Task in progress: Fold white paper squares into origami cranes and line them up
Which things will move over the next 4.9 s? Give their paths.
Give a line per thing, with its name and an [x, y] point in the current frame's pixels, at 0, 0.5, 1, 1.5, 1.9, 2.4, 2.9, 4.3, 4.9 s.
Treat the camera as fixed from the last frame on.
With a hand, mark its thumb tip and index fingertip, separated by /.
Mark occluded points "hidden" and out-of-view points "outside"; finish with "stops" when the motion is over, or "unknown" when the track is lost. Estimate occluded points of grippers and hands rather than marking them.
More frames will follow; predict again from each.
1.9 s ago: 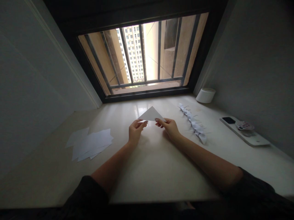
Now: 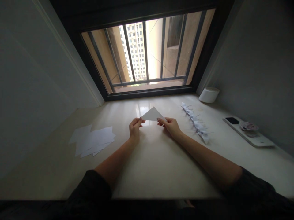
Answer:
left hand: [142, 118]/[143, 123] [143, 117]/[141, 113] [151, 123]/[145, 113] [150, 121]/[146, 119] [149, 121]/[146, 118] [149, 122]/[146, 122] [144, 118]/[143, 123] [145, 119]/[144, 119] [146, 119]/[142, 119]
right hand: [158, 119]/[158, 123] [159, 119]/[158, 123] [160, 117]/[158, 124] [159, 119]/[156, 117] [159, 119]/[157, 116] [162, 117]/[160, 119] [161, 117]/[160, 117] [160, 118]/[160, 120] [161, 119]/[163, 117]

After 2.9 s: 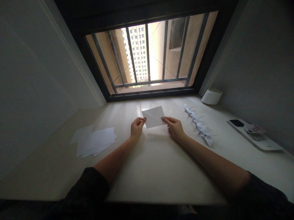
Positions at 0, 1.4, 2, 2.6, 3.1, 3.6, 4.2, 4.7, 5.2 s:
left hand: [146, 119]/[145, 123] [147, 120]/[146, 120] [147, 120]/[144, 119] [147, 120]/[146, 118] [148, 120]/[147, 119] [153, 123]/[152, 123] stops
right hand: [163, 118]/[162, 118] [162, 119]/[163, 121] [163, 120]/[165, 118] [163, 118]/[164, 116] [165, 117]/[165, 117] [165, 117]/[166, 116] [163, 118]/[163, 114] [155, 124]/[156, 126] [157, 124]/[159, 125]

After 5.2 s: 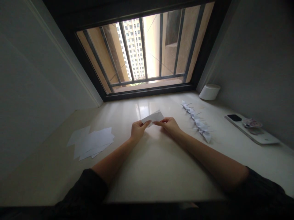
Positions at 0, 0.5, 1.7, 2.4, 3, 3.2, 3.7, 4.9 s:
right hand: [154, 123]/[157, 124] [158, 119]/[156, 123] [154, 124]/[154, 126] [157, 122]/[156, 124] [160, 118]/[159, 121] stops

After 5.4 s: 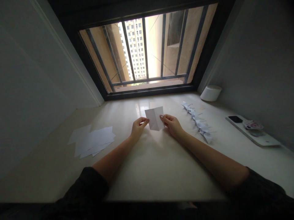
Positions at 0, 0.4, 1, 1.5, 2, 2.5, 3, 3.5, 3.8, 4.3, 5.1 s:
left hand: [149, 120]/[149, 122] [147, 118]/[146, 119] [147, 119]/[144, 117] [147, 119]/[146, 117] [147, 118]/[146, 118] [148, 118]/[147, 119] [149, 119]/[148, 119] [152, 121]/[152, 124] [151, 120]/[152, 124] [152, 121]/[152, 124] [149, 119]/[150, 123]
right hand: [162, 117]/[161, 120] [162, 115]/[162, 118] [161, 117]/[162, 117] [162, 117]/[166, 116] [162, 116]/[167, 116] [163, 116]/[168, 117] [163, 115]/[168, 117] [162, 116]/[167, 117] [162, 116]/[165, 114] [154, 122]/[154, 121] [159, 119]/[157, 121]

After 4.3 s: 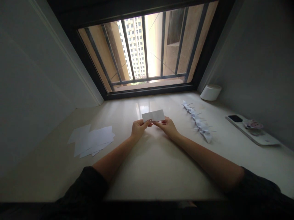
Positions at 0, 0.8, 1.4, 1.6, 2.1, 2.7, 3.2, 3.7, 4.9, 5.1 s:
white origami paper square: [153, 116] [151, 115] [153, 118] [154, 116] [153, 116] [155, 115] [160, 112] [150, 118] [154, 118] [154, 118]
left hand: [151, 120]/[152, 123] [149, 119]/[149, 122] [151, 121]/[151, 121] [151, 121]/[151, 120] [151, 121]/[151, 123] [149, 119]/[150, 123] [144, 116]/[147, 120] [148, 118]/[152, 118] [146, 118]/[148, 120] [147, 119]/[148, 120]
right hand: [153, 122]/[153, 121] [159, 118]/[157, 121] [156, 124]/[156, 121] [156, 122]/[156, 122] [156, 122]/[155, 122] [159, 118]/[159, 120] [163, 115]/[162, 118] [157, 124]/[152, 120] [162, 117]/[160, 119] [163, 116]/[161, 119]

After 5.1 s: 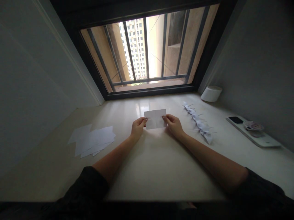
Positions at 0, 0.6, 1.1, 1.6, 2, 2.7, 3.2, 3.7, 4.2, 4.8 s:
left hand: [148, 119]/[149, 120] [145, 117]/[146, 117] [144, 117]/[139, 112] [147, 118]/[149, 118] [151, 121]/[148, 113] [149, 120]/[142, 111] [150, 121]/[148, 114] [150, 120]/[149, 116] [151, 121]/[145, 115] [150, 120]/[148, 115]
right hand: [164, 117]/[162, 120] [163, 118]/[165, 112] [158, 123]/[157, 116] [164, 116]/[162, 120] [163, 117]/[162, 122] [158, 122]/[159, 114] [157, 123]/[159, 114] [158, 122]/[157, 116] [160, 120]/[159, 119] [160, 121]/[159, 114]

